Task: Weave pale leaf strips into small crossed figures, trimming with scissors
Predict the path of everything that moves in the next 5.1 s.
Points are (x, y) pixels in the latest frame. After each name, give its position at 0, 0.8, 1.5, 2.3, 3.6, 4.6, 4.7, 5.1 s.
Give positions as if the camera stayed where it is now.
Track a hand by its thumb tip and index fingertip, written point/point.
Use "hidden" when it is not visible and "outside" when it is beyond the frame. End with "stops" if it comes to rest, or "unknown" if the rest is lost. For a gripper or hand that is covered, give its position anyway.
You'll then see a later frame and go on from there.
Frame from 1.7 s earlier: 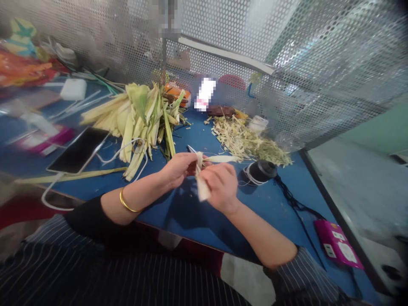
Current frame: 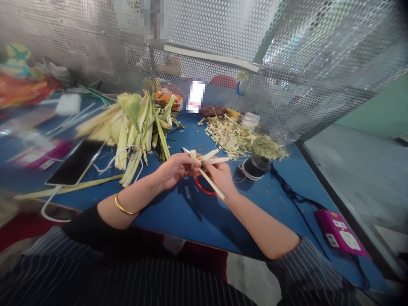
left hand: (196, 162)/(202, 158) (199, 159)/(200, 158) (205, 172)/(203, 175) (200, 158)/(200, 159) (201, 160)/(195, 158) stops
right hand: (202, 161)/(197, 158) (198, 173)/(192, 173) (206, 161)/(209, 167) (208, 166)/(200, 159) (209, 164)/(213, 171) (210, 157)/(203, 158) (211, 156)/(208, 158) (206, 162)/(207, 165)

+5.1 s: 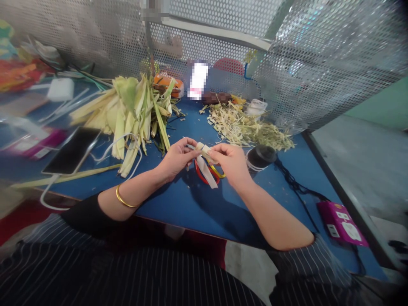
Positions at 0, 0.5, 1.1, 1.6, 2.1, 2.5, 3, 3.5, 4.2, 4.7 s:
pale woven leaf-strip figure: (202, 150) (203, 153) (202, 152) (201, 153) (201, 153) (205, 169) (211, 176) (206, 170) (199, 153) (196, 148)
left hand: (203, 151)/(198, 149) (205, 155)/(200, 151) (205, 154)/(204, 154) (205, 156)/(205, 157) (206, 155)/(203, 159) (207, 170)/(206, 174) (211, 179)/(211, 183) (214, 175)/(208, 178) (208, 158)/(202, 164) (202, 149)/(200, 157)
right hand: (208, 151)/(209, 154) (207, 152)/(209, 157) (205, 150)/(209, 154) (207, 150)/(207, 152) (206, 152)/(209, 152) (204, 156)/(205, 162) (218, 140)/(220, 148) (220, 138)/(220, 146) (211, 147)/(212, 141) (216, 146)/(213, 139)

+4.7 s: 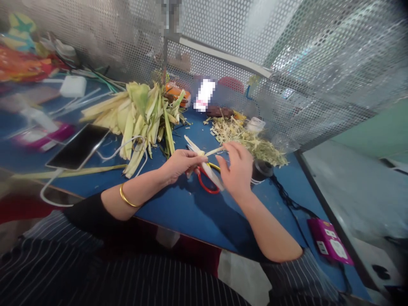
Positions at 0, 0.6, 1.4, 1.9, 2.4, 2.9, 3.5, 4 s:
pale woven leaf-strip figure: (202, 156) (203, 152) (200, 150) (201, 155) (205, 159) (206, 167) (212, 170) (207, 164)
left hand: (208, 158)/(205, 164) (206, 158)/(208, 158) (202, 149)/(202, 148) (205, 157)/(206, 154) (208, 154)/(205, 163) (210, 169)/(206, 174) (216, 178)/(210, 186) (210, 156)/(209, 172)
right hand: (221, 157)/(219, 149) (201, 166)/(201, 174) (196, 177)/(200, 186) (206, 161)/(206, 170) (215, 154)/(212, 160) (216, 155)/(216, 156) (210, 161)/(211, 165) (221, 152)/(212, 156)

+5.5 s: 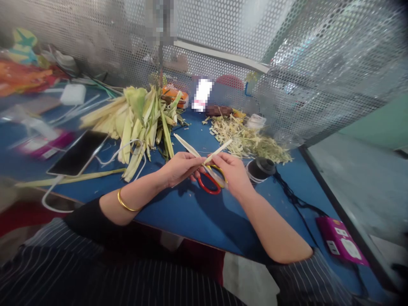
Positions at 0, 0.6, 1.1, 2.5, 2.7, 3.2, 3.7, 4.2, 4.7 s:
pale woven leaf-strip figure: (204, 162) (205, 162) (209, 181) (194, 152) (194, 151) (201, 152) (199, 150) (204, 143) (197, 149)
left hand: (206, 158)/(205, 168) (208, 161)/(206, 171) (214, 186)/(211, 194) (198, 150)/(201, 153) (197, 148)/(200, 152) (203, 156)/(206, 156) (202, 156)/(204, 152) (192, 146)/(204, 141) (202, 150)/(200, 153)
right hand: (213, 156)/(208, 159) (223, 150)/(220, 160) (209, 162)/(214, 170) (208, 163)/(208, 166) (211, 161)/(209, 162) (197, 169)/(195, 175) (199, 169)/(199, 178) (216, 156)/(214, 165) (209, 161)/(210, 170)

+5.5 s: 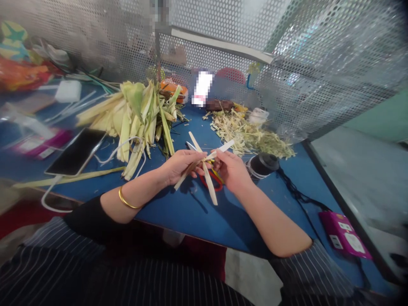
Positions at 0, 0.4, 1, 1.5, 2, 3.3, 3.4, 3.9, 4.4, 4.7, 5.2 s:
pale woven leaf-strip figure: (203, 158) (200, 156) (199, 154) (209, 185) (197, 159) (206, 159) (207, 158) (195, 150) (207, 159) (209, 159) (199, 151)
left hand: (207, 154)/(209, 161) (205, 153)/(205, 159) (201, 147)/(205, 157) (218, 183)/(214, 190) (200, 151)/(205, 158) (203, 160)/(212, 159) (208, 161)/(213, 160) (202, 152)/(200, 155) (209, 160)/(212, 166) (212, 163)/(212, 169) (201, 151)/(198, 158)
right hand: (217, 150)/(213, 155) (214, 151)/(210, 159) (223, 148)/(218, 159) (209, 158)/(210, 162) (200, 175)/(198, 172) (213, 156)/(212, 159) (213, 156)/(212, 159) (204, 170)/(193, 164) (215, 156)/(212, 157) (213, 156)/(215, 161) (213, 158)/(214, 155)

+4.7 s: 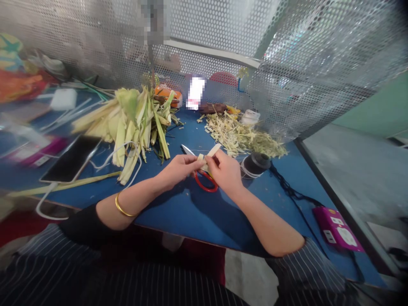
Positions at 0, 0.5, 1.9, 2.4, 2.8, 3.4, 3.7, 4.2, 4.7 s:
pale woven leaf-strip figure: (203, 160) (193, 152) (199, 156) (200, 161) (201, 165) (210, 176) (211, 167) (206, 156) (196, 144)
left hand: (205, 163)/(206, 170) (195, 152)/(192, 159) (200, 159)/(194, 160) (201, 163)/(195, 163) unknown
right hand: (207, 157)/(209, 162) (206, 159)/(207, 156) (206, 159)/(205, 165) (205, 164)/(206, 170) (205, 159)/(202, 162) (221, 147)/(218, 152) (221, 148)/(217, 150) (211, 149)/(214, 157) (210, 154)/(210, 156)

